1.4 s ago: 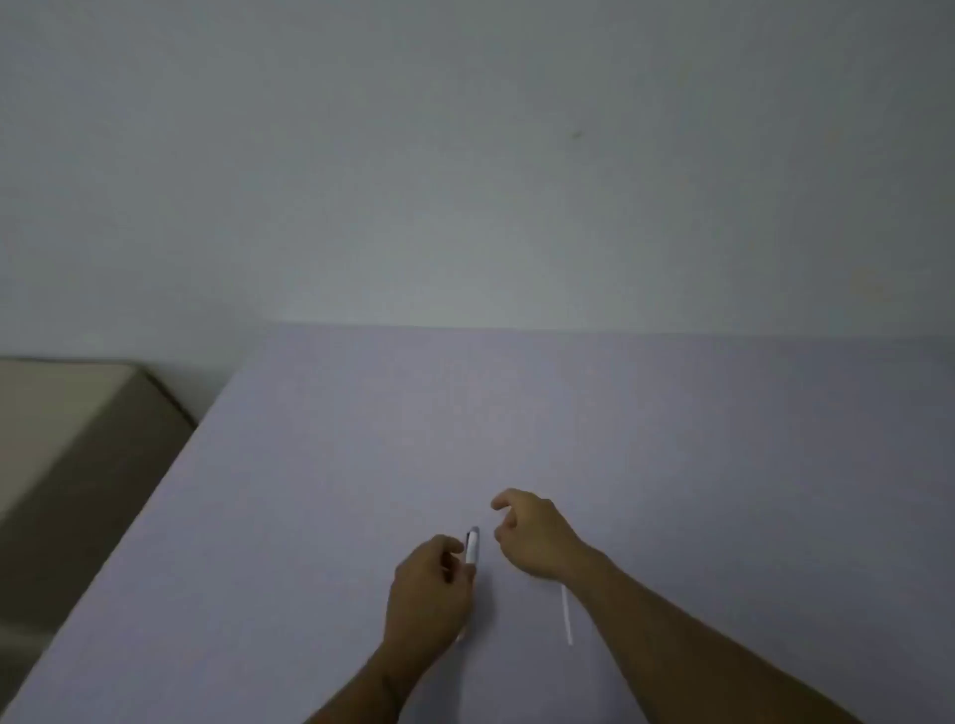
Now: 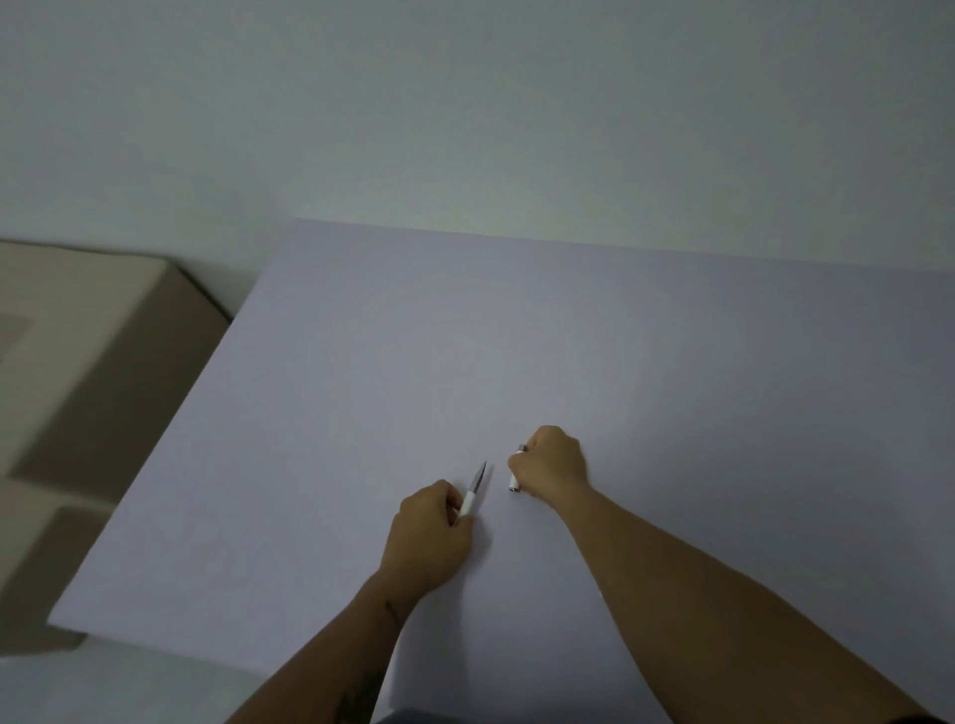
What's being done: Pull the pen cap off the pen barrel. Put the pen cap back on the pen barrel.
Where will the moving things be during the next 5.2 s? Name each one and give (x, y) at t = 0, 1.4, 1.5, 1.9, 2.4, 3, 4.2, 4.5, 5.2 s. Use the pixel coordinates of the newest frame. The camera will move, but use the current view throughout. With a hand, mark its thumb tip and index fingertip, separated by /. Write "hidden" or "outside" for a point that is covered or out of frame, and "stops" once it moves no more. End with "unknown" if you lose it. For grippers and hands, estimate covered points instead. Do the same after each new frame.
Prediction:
white pen barrel: (464, 511) (456, 483) (457, 480) (465, 492) (462, 499) (459, 508) stops
silver pen tip section: (479, 478) (487, 467) (480, 470) (491, 478) (489, 465) (491, 463) (482, 463) (485, 466) (486, 480)
left hand: (465, 515)/(461, 514) (446, 482)/(456, 486) (445, 483)/(454, 488) (453, 492)/(461, 498) (459, 488)/(468, 496) (458, 494)/(468, 501) (463, 501)/(463, 501) (464, 498)/(463, 495) (460, 512)/(459, 509)
right hand: (523, 462)/(531, 464) (491, 476)/(475, 470) (486, 467)/(482, 478) (499, 483)/(487, 475) (492, 460)/(481, 471) (496, 462)/(474, 456) (484, 463)/(464, 459) (480, 458)/(475, 465) (493, 478)/(472, 477)

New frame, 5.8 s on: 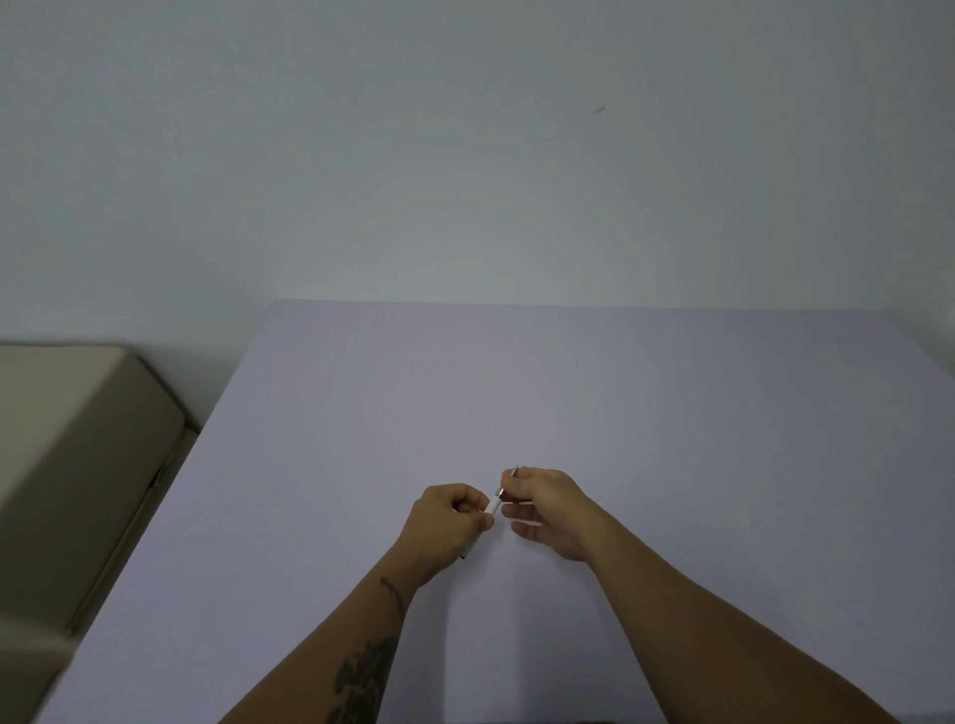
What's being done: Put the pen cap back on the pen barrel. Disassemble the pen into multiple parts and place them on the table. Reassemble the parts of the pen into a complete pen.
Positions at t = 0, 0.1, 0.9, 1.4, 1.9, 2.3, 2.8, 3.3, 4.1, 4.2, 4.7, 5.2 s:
white pen barrel: (485, 518) (484, 518) (488, 520) (487, 521) (479, 521) (490, 518) (508, 510) (517, 527) (522, 532) (523, 531) (519, 527) (513, 517)
silver pen tip section: (504, 487) (502, 490) (507, 489) (508, 491) (546, 471) (535, 486) (535, 486) (535, 486) (535, 486) (535, 486) (535, 486) hidden
clear yellowish ink refill: hidden hidden hidden hidden (492, 485) (499, 490) (514, 493) (575, 497) (577, 532) (577, 532) (577, 532) hidden
white ink refill: (608, 561) (608, 561) (608, 561) (608, 561) (608, 561) (608, 561) (608, 561) (608, 561) (604, 534) (604, 533) (568, 470) (533, 481)
left hand: (488, 515)/(492, 513) (487, 515)/(490, 515) (491, 519)/(493, 516) (487, 523)/(491, 521) (479, 519)/(481, 522) (488, 517)/(492, 522) (508, 513)/(510, 516) (514, 533)/(516, 538) (518, 539)/(522, 541) (517, 541)/(523, 540) (508, 541)/(522, 533) (507, 535)/(515, 524)
right hand: (504, 482)/(496, 486) (499, 482)/(496, 489) (508, 487)/(494, 487) (510, 490)/(496, 489) (550, 469)/(541, 469) (537, 484)/(543, 473) (517, 493)/(512, 494) (576, 503)/(584, 515) (602, 531)/(614, 535) (603, 536)/(611, 537) (569, 472)/(569, 481) (527, 491)/(527, 494)

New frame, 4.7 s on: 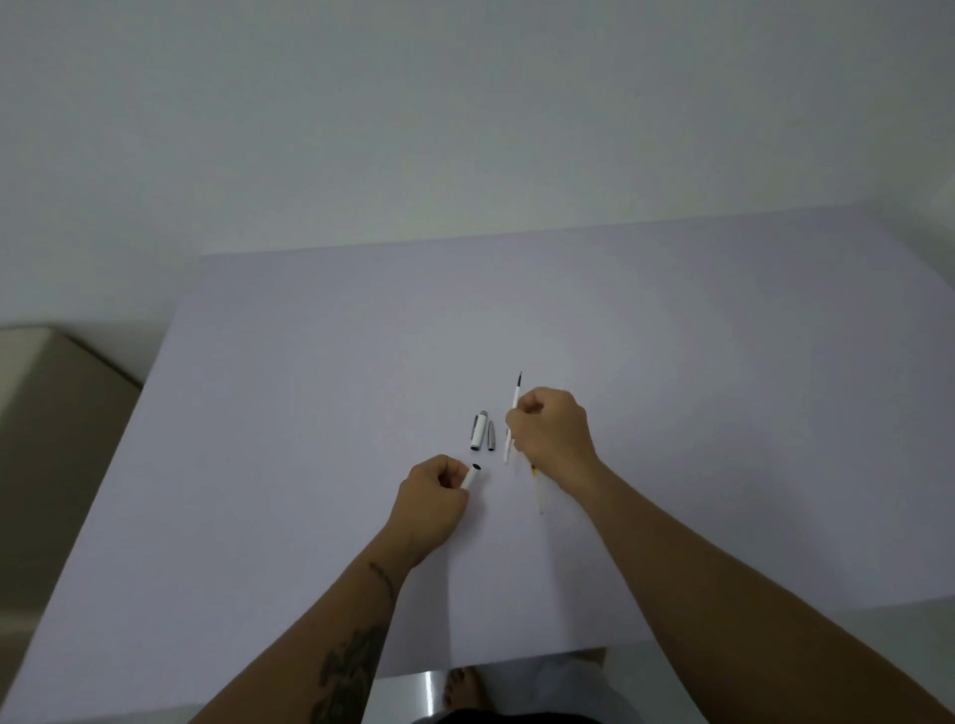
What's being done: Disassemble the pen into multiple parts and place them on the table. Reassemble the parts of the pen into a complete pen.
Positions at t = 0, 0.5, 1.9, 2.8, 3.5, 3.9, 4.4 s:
white pen barrel: (469, 481) (461, 472) (433, 488) (440, 482) (443, 493) (450, 500) (444, 494)
silver pen tip section: (491, 436) hidden (478, 414) (460, 453) (459, 463) (464, 477) (457, 472)
white ink refill: (513, 418) (475, 434) (441, 458) hidden hidden hidden hidden
left hand: (458, 497)/(472, 487) (456, 491)/(463, 479) (426, 499)/(437, 492) (433, 490)/(446, 479) (435, 505)/(447, 496) (442, 516)/(456, 508) (437, 511)/(448, 501)
right hand: (516, 419)/(517, 429) (473, 444)/(473, 448) (482, 423)/(485, 433) (463, 453)/(452, 457) (464, 463)/(447, 461) (456, 459)/(458, 469) (447, 453)/(451, 467)

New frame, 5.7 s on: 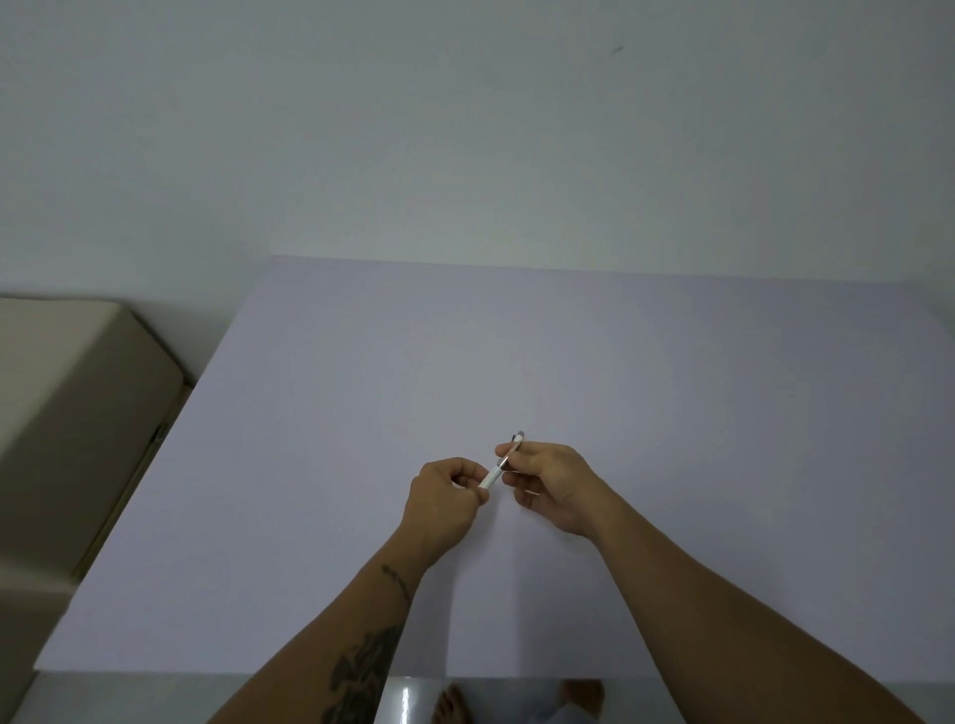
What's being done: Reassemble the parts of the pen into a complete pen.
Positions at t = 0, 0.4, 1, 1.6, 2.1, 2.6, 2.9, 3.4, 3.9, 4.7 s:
white pen barrel: (488, 481) (487, 486) (486, 488) (477, 485) (483, 477) (475, 474) (481, 480) (480, 473) (465, 476) (467, 465)
white pen cap with clip: (516, 440) (516, 440) (516, 440) (516, 440) hidden hidden hidden hidden (516, 445) (501, 402)
silver pen tip section: (506, 458) (501, 470) (502, 471) (496, 467) (502, 461) (491, 454) (495, 441) (494, 444) (477, 445) (481, 438)
left hand: (480, 492)/(491, 483) (479, 496)/(490, 489) (479, 498)/(490, 489) (470, 494)/(483, 486) (478, 486)/(487, 476) (468, 482)/(477, 471) (476, 485)/(489, 476) (473, 487)/(482, 478) (458, 486)/(468, 478) (462, 477)/(471, 468)
right hand: (508, 459)/(493, 455) (498, 464)/(501, 469) (496, 454)/(501, 471) (492, 457)/(496, 466) (496, 450)/(497, 456) (485, 442)/(482, 452) (485, 442)/(503, 457) (485, 445)/(486, 453) (525, 445)/(530, 449) (508, 406)/(493, 405)

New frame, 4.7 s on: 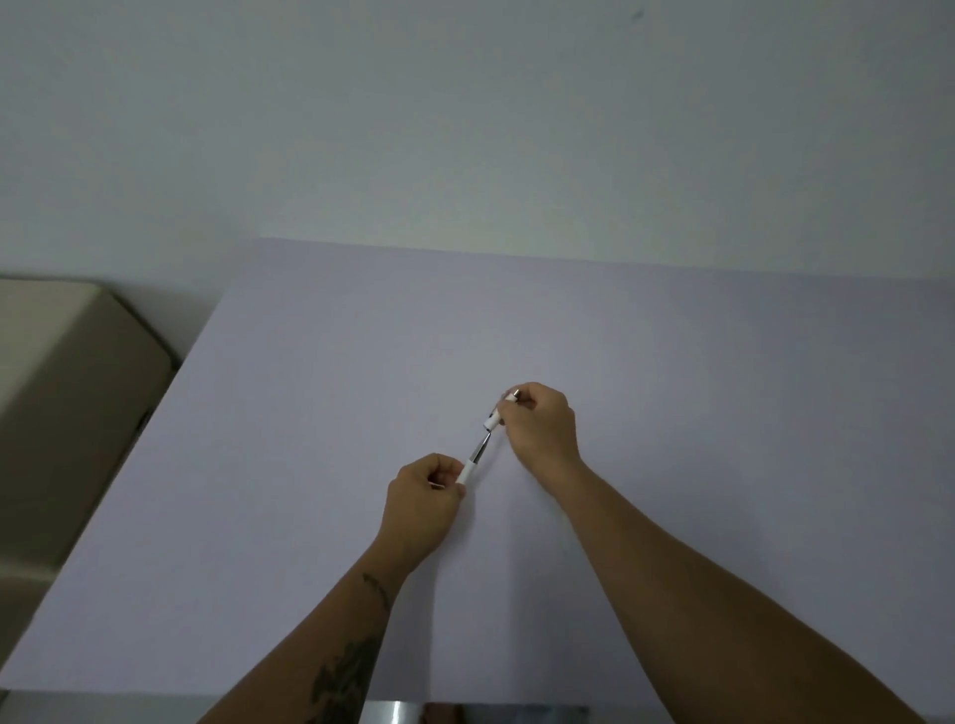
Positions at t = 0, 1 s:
white pen barrel: (464, 476) (488, 480)
white pen cap with clip: (503, 411) (508, 439)
left hand: (458, 488)/(469, 480) (488, 492)/(488, 482)
right hand: (510, 413)/(494, 412) (500, 459)/(496, 462)

